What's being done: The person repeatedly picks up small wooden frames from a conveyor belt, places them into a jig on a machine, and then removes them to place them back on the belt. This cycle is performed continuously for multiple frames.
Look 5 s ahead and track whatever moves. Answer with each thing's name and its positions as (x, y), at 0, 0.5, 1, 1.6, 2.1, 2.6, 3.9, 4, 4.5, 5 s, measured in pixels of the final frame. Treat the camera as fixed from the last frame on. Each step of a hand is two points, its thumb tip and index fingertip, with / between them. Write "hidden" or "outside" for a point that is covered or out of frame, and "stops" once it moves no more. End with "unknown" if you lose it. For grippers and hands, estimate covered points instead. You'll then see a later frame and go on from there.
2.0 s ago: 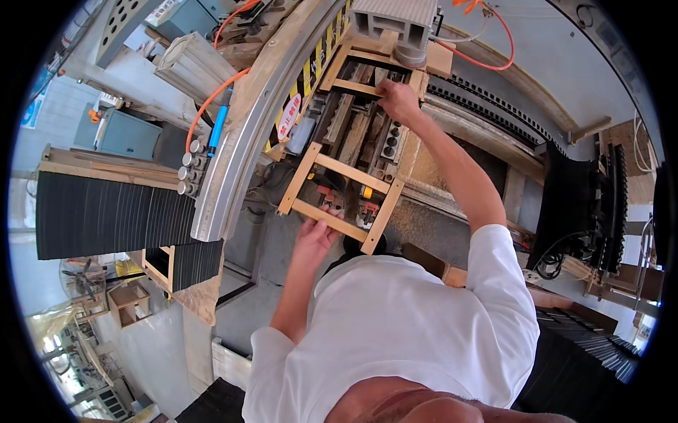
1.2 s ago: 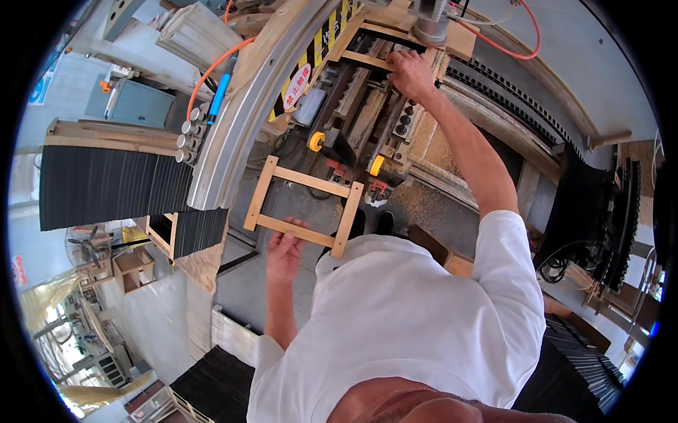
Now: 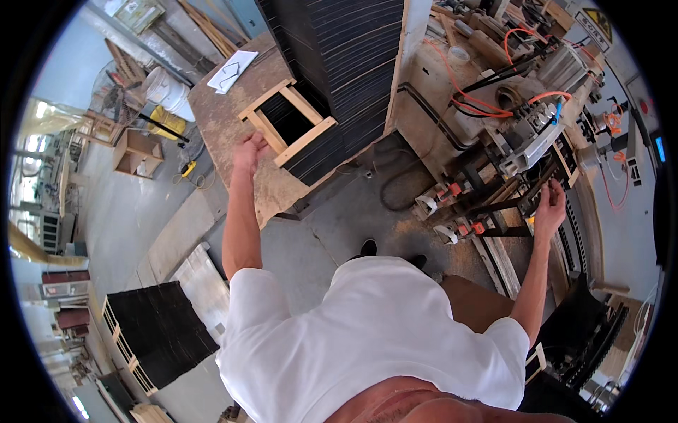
small wooden frame: (565, 161) (565, 161) (565, 161) (565, 161) (565, 161) (559, 149) (466, 209) (456, 202) (440, 209) (442, 209)
small wooden frame: (533, 365) (533, 365) (526, 374) (552, 355) (601, 252) (613, 239) (569, 155) (570, 154) (565, 150) (562, 153)
left hand: (260, 129)/(263, 130) (302, 144)/(309, 151) (418, 218)/(420, 218) (400, 216)/(402, 216) (503, 202)/(500, 203) (549, 141)/(542, 145) (434, 216)/(439, 210) (424, 214)/(430, 206) (416, 220)/(417, 212) (428, 217)/(427, 210)
right hand: (547, 186)/(552, 180) (522, 257)/(532, 251) (498, 377)/(500, 384) (533, 359)/(539, 360) (563, 275)/(571, 271) (574, 260)/(580, 254) (559, 171)/(559, 164) (557, 168)/(558, 161) (549, 159)/(554, 150) (552, 159)/(556, 149)

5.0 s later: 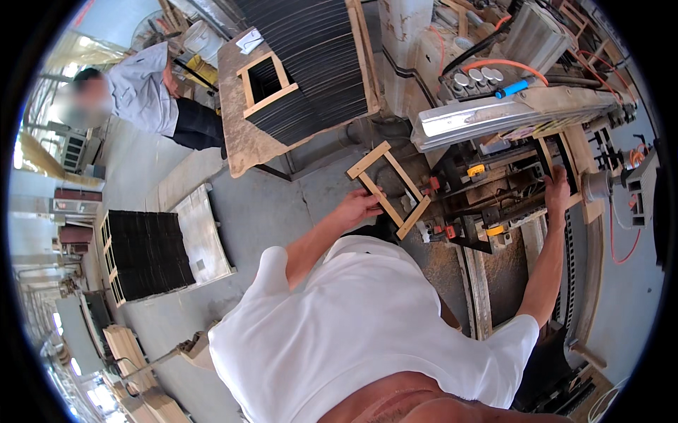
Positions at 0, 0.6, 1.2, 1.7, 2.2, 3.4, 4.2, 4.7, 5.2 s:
small wooden frame: (389, 190) (324, 169) (262, 84) stops
small wooden frame: (557, 169) (559, 168) (550, 167) (550, 167) (550, 167) (550, 167) (548, 166) (528, 178) (409, 193)
small wooden frame: (431, 405) (431, 405) (431, 405) (431, 405) (443, 407) (557, 287) (566, 240) (538, 181) (556, 168)
left hand: (377, 196)/(381, 190) (306, 177)/(311, 169) (240, 86)/(244, 86) (245, 116)/(244, 113) (269, 125)/(270, 114) (347, 170)/(356, 163) (534, 168)/(533, 169) (512, 189)/(519, 185) (379, 196)/(391, 188)
right hand: (548, 176)/(555, 166) (551, 176)/(560, 164) (519, 179)/(528, 176) (473, 297)/(487, 300) (432, 402)/(439, 408) (519, 314)/(532, 313) (544, 262)/(551, 258) (525, 203)/(535, 197) (548, 184)/(553, 178)

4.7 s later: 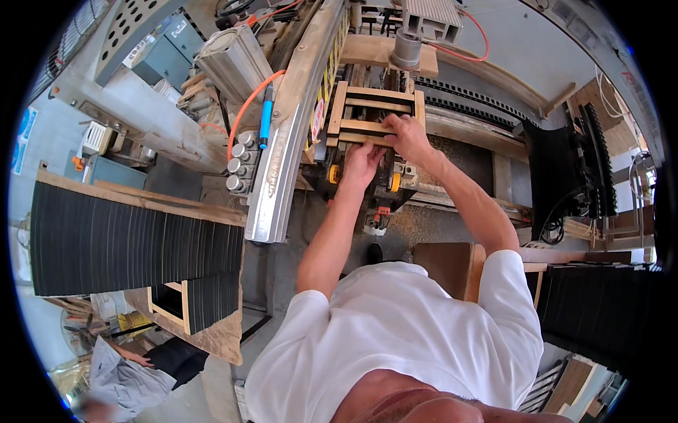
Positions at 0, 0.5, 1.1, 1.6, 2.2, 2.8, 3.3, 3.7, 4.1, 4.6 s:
small wooden frame: (369, 123) (322, 247) (300, 262) (311, 255) (252, 307) (169, 292) (165, 301) stops
small wooden frame: (376, 114) (377, 84) (377, 86) (371, 76) (376, 82) (379, 89) stops
small wooden frame: (533, 286) (533, 286) (533, 286) (533, 286) (533, 286) (533, 286) (533, 286) (528, 292) (531, 285) (522, 269)
left hand: (371, 142)/(372, 133) (314, 269)/(313, 254) (292, 286)/(289, 274) (312, 271)/(308, 260) (254, 322)/(248, 312) (161, 309)/(163, 305) (169, 325)/(171, 320) (193, 287)/(177, 282) (185, 292)/(172, 288) (354, 213)/(352, 204)
right hand: (390, 137)/(389, 124) (387, 100)/(384, 91) (380, 105)/(383, 95) (385, 99)/(392, 90) (384, 95)/(387, 85) (357, 154)/(364, 154) (438, 230)/(445, 223) (510, 294)/(523, 286) (520, 294)/(531, 285) (526, 280)/(532, 261)

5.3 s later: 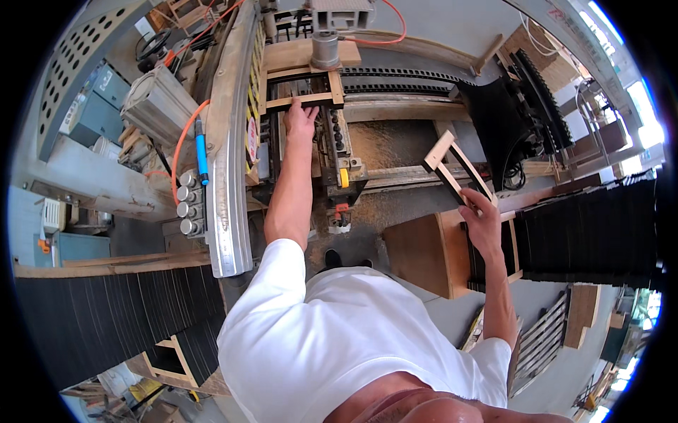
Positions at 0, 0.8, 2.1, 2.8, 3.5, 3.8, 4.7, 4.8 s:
small wooden frame: (302, 90) (303, 128) (274, 268) (292, 259) (244, 342) (192, 394) (161, 365) (164, 365)
small wooden frame: (460, 173) (316, 118) (300, 89) (295, 89) (296, 83) (290, 91) (305, 90) (305, 90)
left hand: (295, 96)/(298, 100) (309, 147)/(308, 140) (278, 287)/(275, 279) (299, 266)/(295, 261) (254, 356)/(244, 348) (203, 410)/(197, 405) (182, 349)/(164, 347) (182, 347)/(167, 344)
right hand: (463, 208)/(463, 192) (323, 138)/(313, 128) (305, 105)/(300, 90) (307, 99)/(300, 87) (303, 94)/(298, 80) (293, 88)/(294, 74) (355, 218)/(353, 211) (370, 220)/(369, 213)

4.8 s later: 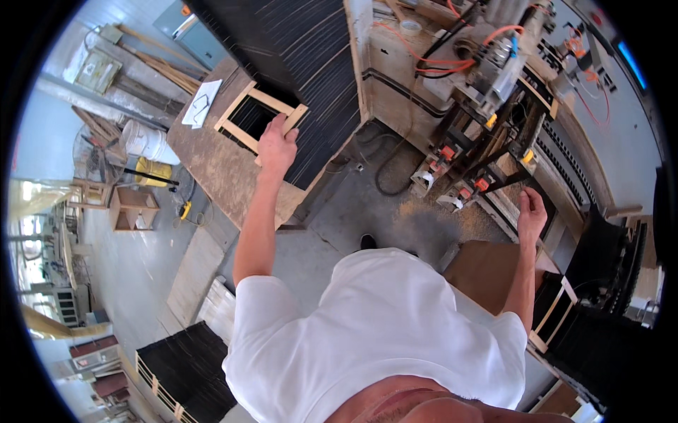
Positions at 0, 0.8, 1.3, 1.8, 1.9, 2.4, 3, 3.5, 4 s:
small wooden frame: (260, 123) (273, 118) stops
small wooden frame: (538, 91) (538, 91) (538, 91) (531, 91) (530, 98) (527, 111) (501, 146) (460, 155) (435, 164)
small wooden frame: (553, 314) (551, 316) (572, 309) (586, 218) (583, 186) (533, 112) (534, 90) stops
left hand: (296, 130)/(284, 115) (447, 174)/(448, 165) (517, 107)/(512, 109) (522, 92)/(518, 95) (519, 101)/(517, 103) (514, 126)/(517, 120) (480, 159)/(482, 152) (441, 175)/(440, 166) (425, 179)/(423, 172)
right hand: (525, 194)/(526, 190) (542, 308)/(552, 304) (561, 310)/(568, 307) (573, 234)/(579, 226) (572, 205)/(577, 195) (525, 130)/(526, 115) (528, 104)/(528, 92) (524, 100)/(524, 87) (527, 100)/(531, 85)

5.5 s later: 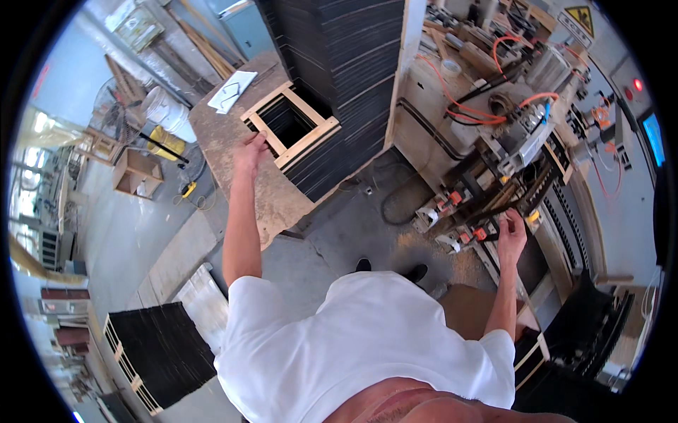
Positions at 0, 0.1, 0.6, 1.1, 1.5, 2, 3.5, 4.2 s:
small wooden frame: (557, 154) (557, 154) (557, 154) (557, 154) (557, 154) (553, 155) (538, 187) (514, 214)
small wooden frame: (530, 361) (530, 361) (530, 361) (516, 367) (537, 365) (551, 337) (548, 153) (545, 149)
left hand: (263, 133)/(260, 133) (279, 133)/(265, 126) (320, 143)/(312, 124) (417, 200)/(417, 190) (506, 203)/(502, 198) (542, 148)/(531, 153) (513, 192)/(515, 186) (472, 231)/(476, 223)
right hand: (504, 218)/(508, 211) (501, 231)/(505, 226) (516, 281)/(522, 277) (512, 358)/(522, 359) (533, 366)/(540, 367) (541, 340)/(549, 339) (546, 166)/(548, 157) (541, 161)/(544, 148)

